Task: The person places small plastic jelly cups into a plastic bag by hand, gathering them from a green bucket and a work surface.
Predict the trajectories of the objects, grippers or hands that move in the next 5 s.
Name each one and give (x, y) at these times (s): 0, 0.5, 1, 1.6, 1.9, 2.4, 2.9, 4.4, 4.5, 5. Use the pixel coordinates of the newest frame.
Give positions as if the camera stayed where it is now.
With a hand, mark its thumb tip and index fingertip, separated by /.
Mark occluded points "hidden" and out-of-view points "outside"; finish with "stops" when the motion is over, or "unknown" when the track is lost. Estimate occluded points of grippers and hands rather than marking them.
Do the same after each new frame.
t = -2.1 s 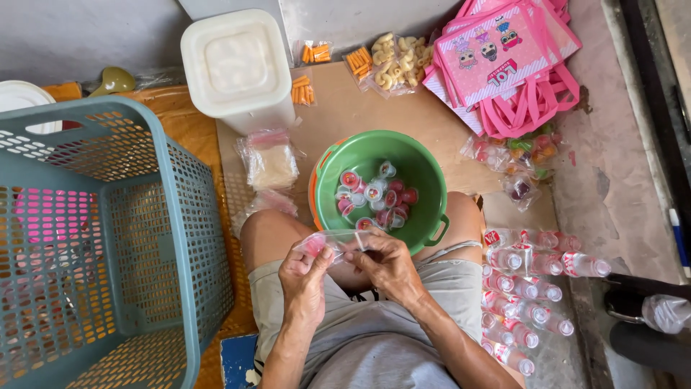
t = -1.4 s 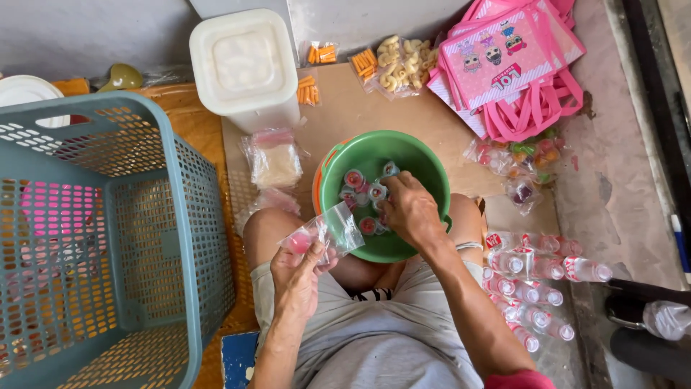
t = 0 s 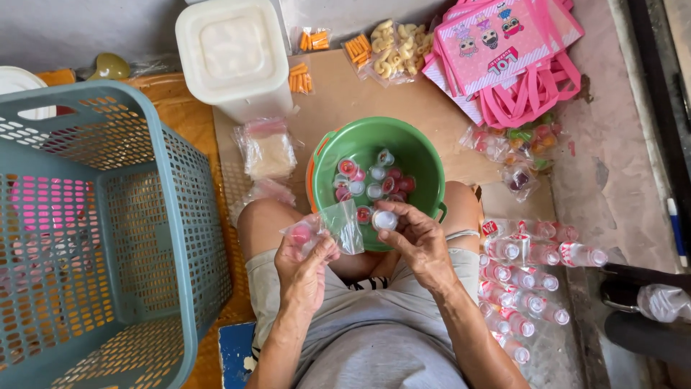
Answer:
clear plastic zip bag: (328, 231) (324, 235) (325, 240) (331, 245) (327, 243) (316, 234) (310, 231) (326, 229) stops
white jelly cup: (384, 220) (362, 241) (358, 241) (339, 238) (331, 237) (308, 231) (301, 227) (319, 225) (319, 225) (327, 226)
red jelly cup: (348, 168) (348, 168) (348, 168) (348, 168) (348, 168) (344, 170) (354, 172) (342, 228) (343, 229) (338, 242)
pink jelly cup: (301, 233) (299, 237) (301, 239) (307, 242) (305, 239) (287, 242) (279, 240) (299, 235) (300, 234) (305, 235)
left hand: (332, 240)/(316, 219) (342, 244)/(317, 222) (338, 242)/(317, 233) (325, 238)/(320, 235) (323, 239)/(318, 233) (304, 239)/(303, 229) (300, 235)/(297, 223) (317, 227)/(314, 218) (320, 228)/(316, 218) (322, 233)/(319, 221)
right hand: (378, 233)/(380, 204) (363, 256)/(356, 234) (358, 255)/(351, 229) (358, 238)/(357, 237) (343, 247)/(347, 254) (345, 182)/(345, 169) (349, 169)/(350, 160) (360, 224)/(347, 218) (344, 238)/(343, 220) (346, 239)/(342, 243)

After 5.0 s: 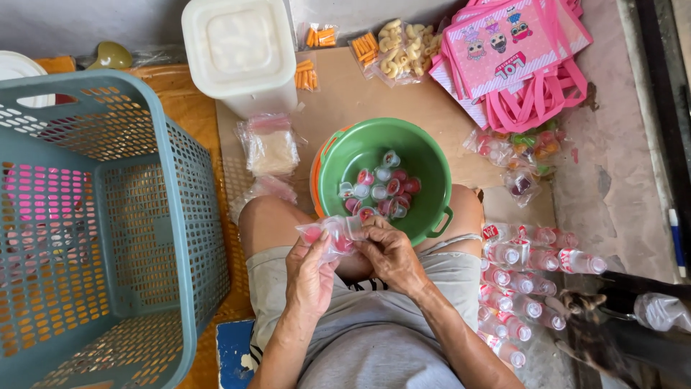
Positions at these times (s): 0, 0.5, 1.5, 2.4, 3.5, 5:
clear plastic zip bag: (334, 234) (341, 232) (371, 242) (380, 248) (389, 257) hidden
red jelly cup: (343, 243) (348, 245) (379, 252) (385, 257) hidden hidden
pink jelly cup: (311, 234) (315, 236) (360, 257) hidden hidden hidden
left hand: (328, 233)/(325, 221) (327, 234)/(329, 222) (365, 228)/(370, 232) (375, 242)/(373, 234) (368, 245)/(354, 238) (268, 202)/(260, 201)
right hand: (352, 241)/(349, 245) (357, 237)/(359, 243) (392, 226)/(404, 219) (383, 235)/(395, 225) (418, 245)/(430, 248) (531, 177)/(545, 177)

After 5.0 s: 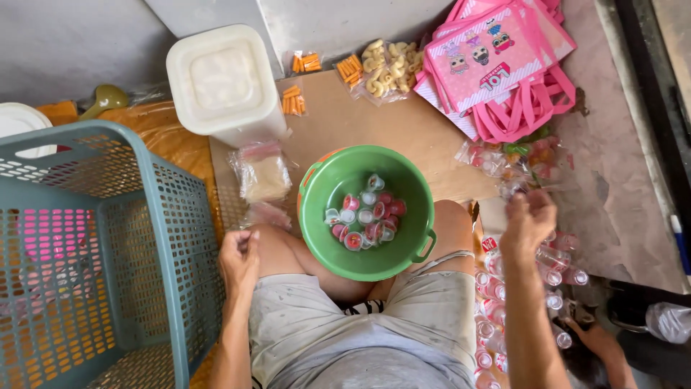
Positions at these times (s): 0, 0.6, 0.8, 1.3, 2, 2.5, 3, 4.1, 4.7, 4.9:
clear plastic zip bag: hidden hidden hidden hidden hidden hidden hidden (320, 303) (287, 271) (279, 276)
green plastic bucket: (367, 213) (351, 209) (331, 206) (366, 221) (369, 223) (363, 217) stops
left hand: (256, 233)/(249, 233) (251, 200)/(245, 202) (254, 206)/(250, 209) (262, 201)/(229, 192) (251, 194)/(238, 201) (234, 239)/(237, 229) (223, 230)/(228, 230) (297, 342)/(322, 284) (312, 281)/(305, 265) (301, 277)/(306, 269)
right hand: (519, 193)/(534, 192) (420, 244)/(413, 223) (385, 247)/(392, 216) (404, 238)/(430, 210) (430, 259)/(407, 235) (502, 302)/(446, 255) (501, 310)/(443, 269) (346, 305)/(356, 299) (325, 210)/(341, 209) (334, 209)/(341, 209)

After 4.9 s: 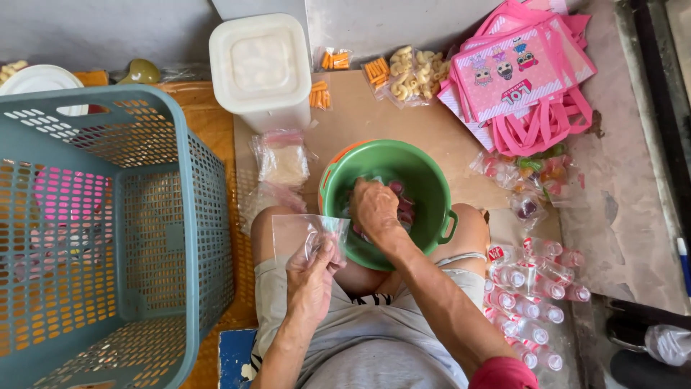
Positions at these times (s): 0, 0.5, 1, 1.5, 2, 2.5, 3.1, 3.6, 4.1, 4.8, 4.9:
clear plastic zip bag: (310, 241) (305, 231) (332, 237) (335, 245) (321, 252) (325, 244) (338, 241) (344, 241) (342, 244) (343, 256) (344, 255)
pink jelly cup: hidden (380, 225) (349, 232) (349, 239) (320, 250) (323, 241) (334, 238) (342, 235) (335, 239) (330, 249) (329, 246)
white jelly cup: hidden hidden hidden hidden hidden hidden (370, 238) (366, 243) (362, 245) (353, 262) (351, 261)
left hand: (331, 243)/(335, 238) (318, 230)/(324, 230) (352, 249)/(351, 235) (330, 253)/(331, 234) (324, 262)/(313, 248) (326, 252)/(318, 230) (343, 245)/(330, 224) (351, 246)/(336, 222) (348, 248)/(338, 229) (347, 251)/(338, 228) (343, 248)/(339, 228)
right hand: (356, 193)/(363, 195) (373, 216)/(370, 218) (373, 248)/(355, 244) (360, 245)/(366, 247) (364, 229)/(357, 219) (390, 182)/(386, 183) (367, 242)/(373, 239) (362, 256)/(363, 248) (360, 256)/(356, 248) (360, 260)/(340, 243) (360, 258)/(341, 242)

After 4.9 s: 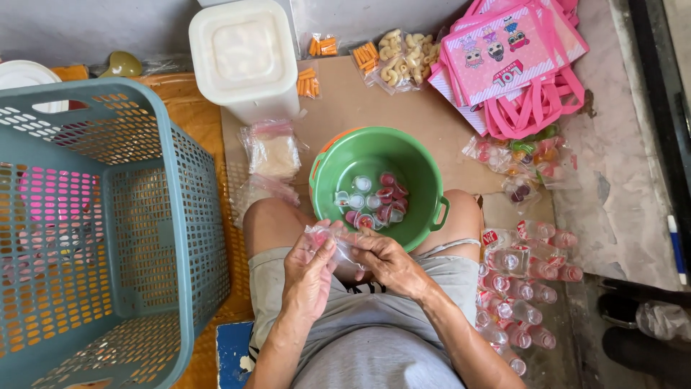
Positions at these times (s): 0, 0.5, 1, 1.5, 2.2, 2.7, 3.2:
clear plastic zip bag: (334, 249) (332, 249) (329, 244) (322, 242) (314, 237) (309, 242) (313, 244)
pink jelly cup: (318, 240) (317, 244) (305, 244) (296, 246) (288, 241) (282, 243) (289, 241)
white jelly cup: (341, 254) (335, 255) (327, 254) (319, 249) (310, 241) stops
left hand: (333, 242)/(328, 221) (335, 249)/(329, 223) (319, 246)/(311, 220) (316, 247)/(305, 223) (309, 240)/(295, 221) (307, 241)/(288, 221) (325, 240)/(294, 221)
right hand: (350, 251)/(330, 236) (354, 259)/(330, 257) (351, 246)/(337, 242) (397, 191)/(388, 194) (386, 201)/(384, 186) (358, 203)/(358, 197) (363, 246)/(360, 227)

